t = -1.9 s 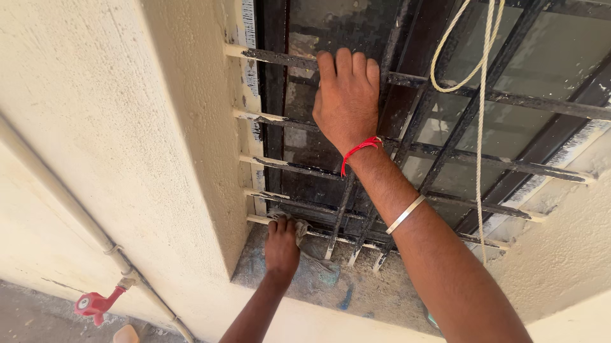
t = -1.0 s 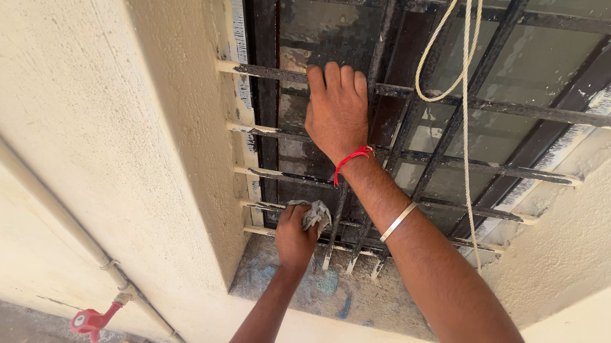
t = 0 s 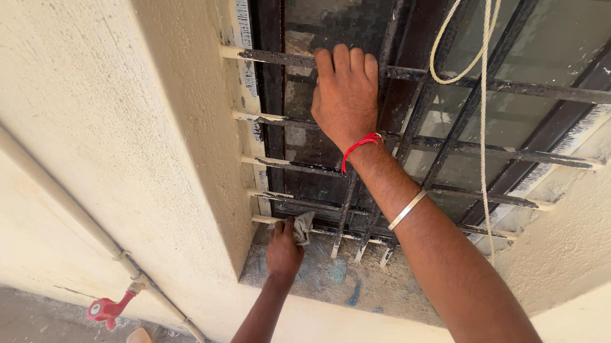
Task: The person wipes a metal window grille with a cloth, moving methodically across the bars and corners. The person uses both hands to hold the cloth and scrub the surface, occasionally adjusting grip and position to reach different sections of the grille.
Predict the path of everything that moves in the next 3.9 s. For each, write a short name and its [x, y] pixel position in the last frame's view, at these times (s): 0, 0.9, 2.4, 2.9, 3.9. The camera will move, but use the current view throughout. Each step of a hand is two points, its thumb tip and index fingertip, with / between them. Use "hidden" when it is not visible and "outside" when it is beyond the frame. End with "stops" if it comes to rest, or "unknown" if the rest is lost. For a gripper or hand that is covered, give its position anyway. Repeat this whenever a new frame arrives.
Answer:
grey frayed cleaning cloth: [303, 228] [333, 239] [308, 259] [275, 229] [287, 235]
left hand: [296, 244]/[290, 218] [323, 253]/[322, 230] [301, 273]/[296, 253] [272, 238]/[269, 229] [281, 239]/[278, 239]

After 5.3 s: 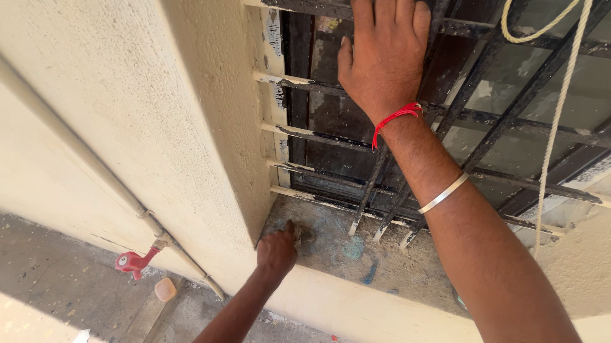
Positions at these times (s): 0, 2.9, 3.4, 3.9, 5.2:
grey frayed cleaning cloth: [300, 235] [268, 247] [322, 278] [306, 267] [322, 263]
left hand: [287, 244]/[287, 226] [260, 259]/[267, 240] [316, 282]/[319, 266] [299, 275]/[301, 256] [342, 230]/[343, 218]

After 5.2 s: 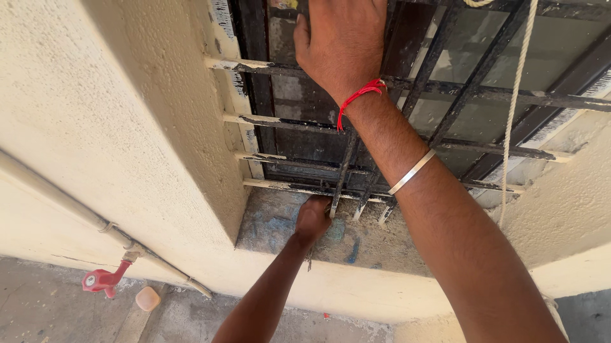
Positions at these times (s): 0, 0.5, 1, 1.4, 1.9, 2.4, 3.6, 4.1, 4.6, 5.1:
grey frayed cleaning cloth: [311, 250] [301, 236] [314, 243] [311, 249] [315, 247] [318, 226] [358, 252] [372, 232] [375, 243] [382, 225]
left hand: [327, 214]/[327, 202] [302, 200]/[293, 191] [326, 205]/[321, 195] [320, 202]/[311, 195] [316, 212]/[313, 198] [324, 220]/[318, 210] [360, 215]/[359, 210] [379, 228]/[376, 204] [387, 223]/[380, 207] [387, 229]/[377, 201]
right hand: [307, 17]/outside [308, 17]/outside [305, 49]/[314, 1] [346, 208]/[355, 191] [353, 240]/[358, 225] [352, 256]/[357, 237] [353, 214]/[368, 199] [374, 238]/[381, 214] [395, 236]/[398, 207] [386, 230]/[389, 214]

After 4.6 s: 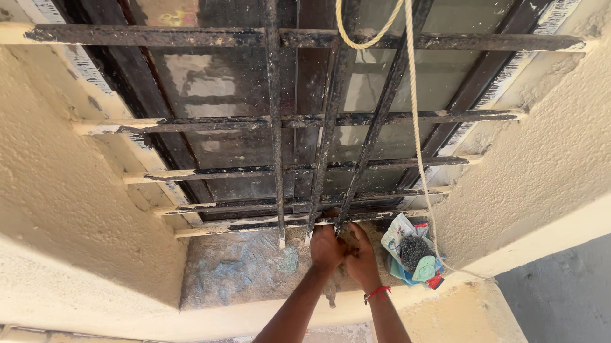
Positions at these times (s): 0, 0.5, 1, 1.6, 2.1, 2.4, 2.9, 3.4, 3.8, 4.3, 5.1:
grey frayed cleaning cloth: [335, 267] [336, 251] [336, 257] [350, 280] [334, 282] [334, 280] [336, 279] [339, 276] [340, 278] [338, 278] [328, 277]
left hand: [343, 242]/[333, 227] [341, 255]/[326, 226] [326, 267]/[325, 254] [338, 279]/[346, 267] [331, 281]/[323, 274] [333, 280]/[322, 271] [333, 279]/[325, 273] [332, 277]/[325, 271] [330, 277]/[323, 271] [329, 281]/[323, 271] [318, 282]/[316, 268]
right hand: [352, 256]/[350, 225] [342, 255]/[340, 238] [350, 261]/[346, 246] [358, 292]/[348, 280] [340, 284]/[337, 259] [341, 281]/[336, 263] [340, 281]/[335, 263] [340, 281]/[342, 255] [340, 285]/[346, 259] [341, 282]/[344, 264] [335, 286]/[327, 261]

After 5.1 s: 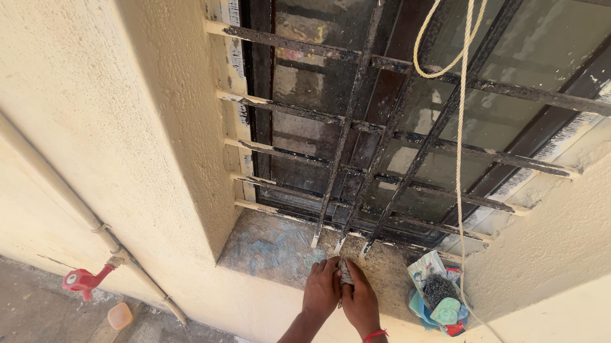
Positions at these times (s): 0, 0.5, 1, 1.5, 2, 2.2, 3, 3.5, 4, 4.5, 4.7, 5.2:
grey frayed cleaning cloth: [345, 272] [345, 273] [342, 275] [344, 266] [312, 259] [324, 250] [335, 253] [347, 220] [311, 251] [229, 306] [203, 319] [214, 311]
left hand: [336, 271]/[337, 259] [336, 272]/[336, 263] [332, 273]/[335, 266] [333, 268]/[337, 260] [287, 248]/[286, 236] [283, 252]/[282, 241] [276, 261]/[280, 244] [275, 262]/[279, 246] [273, 266]/[276, 248] [235, 315]/[218, 291] [206, 326]/[196, 309] [208, 297]/[216, 303]
right hand: [349, 283]/[347, 259] [347, 285]/[348, 260] [344, 286]/[344, 261] [342, 278]/[350, 251] [312, 276]/[315, 251] [331, 269]/[332, 245] [335, 263]/[339, 241] [347, 231]/[352, 207] [316, 258]/[318, 237] [228, 303]/[226, 285] [217, 301]/[214, 295] [209, 318]/[204, 292]

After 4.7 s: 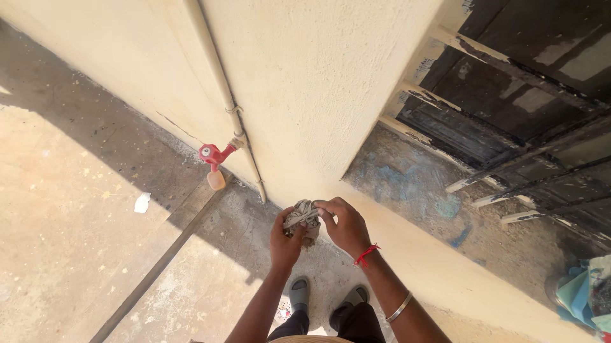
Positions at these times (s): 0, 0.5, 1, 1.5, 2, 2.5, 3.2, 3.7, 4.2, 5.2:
grey frayed cleaning cloth: [303, 220] [315, 216] [361, 218] [371, 227] [358, 221] [536, 178] outside [548, 111] [536, 87] outside
left hand: [302, 226]/[293, 208] [311, 202]/[314, 209] [364, 223]/[358, 208] [361, 217]/[363, 219] [361, 226]/[360, 206] [417, 163]/[415, 147] [438, 135]/[446, 100] [432, 139]/[443, 101] [420, 149]/[433, 112] [464, 58]/outside
right hand: [322, 210]/[318, 202] [312, 222]/[310, 197] [357, 231]/[367, 216] [385, 226]/[383, 236] [373, 218]/[369, 210] [532, 181]/[551, 188] [543, 148]/[574, 125] [518, 155]/[529, 122] [519, 138]/[521, 95] [526, 35]/outside

